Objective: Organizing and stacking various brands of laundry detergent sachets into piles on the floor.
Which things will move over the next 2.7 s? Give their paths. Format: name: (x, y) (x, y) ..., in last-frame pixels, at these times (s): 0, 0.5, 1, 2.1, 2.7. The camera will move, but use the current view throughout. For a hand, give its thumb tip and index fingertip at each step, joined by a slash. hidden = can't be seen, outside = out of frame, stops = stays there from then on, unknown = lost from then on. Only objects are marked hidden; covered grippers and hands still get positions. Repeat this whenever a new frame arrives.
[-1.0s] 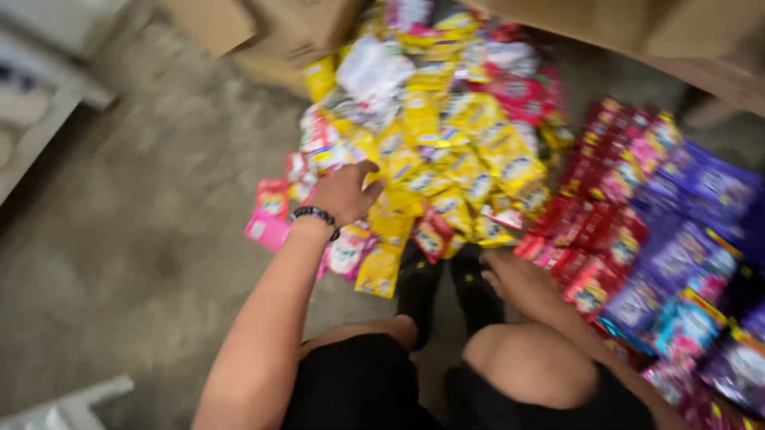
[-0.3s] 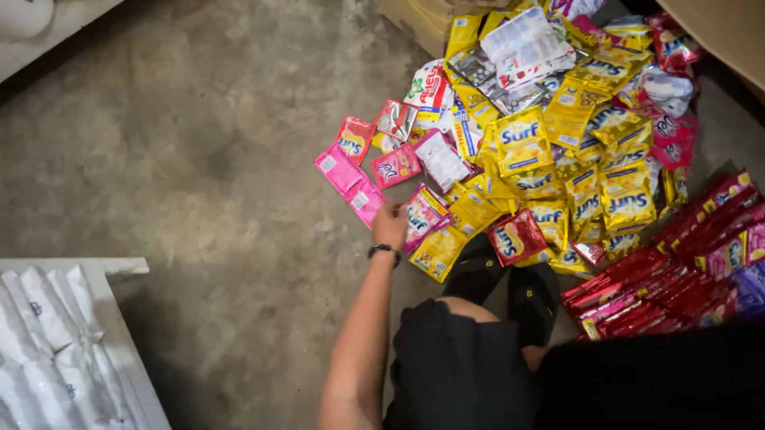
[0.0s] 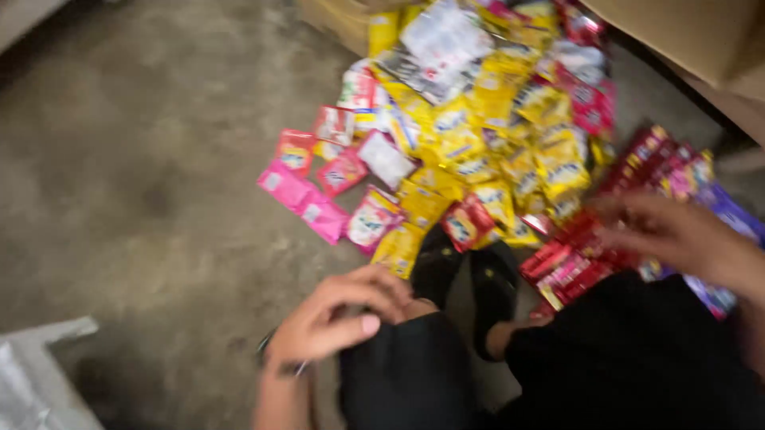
red Surf detergent sachet: (538, 223) (534, 224) hidden (531, 315) (508, 345)
left hand: (371, 321)/(390, 321) (443, 259)/(445, 249) (547, 233)/(556, 220) (562, 304)/(567, 306) (514, 339)/(517, 321)
right hand: (602, 240)/(592, 221) (545, 232)/(547, 234) (549, 230)/(554, 229) (569, 334)/(564, 318) (536, 361)/(531, 353)

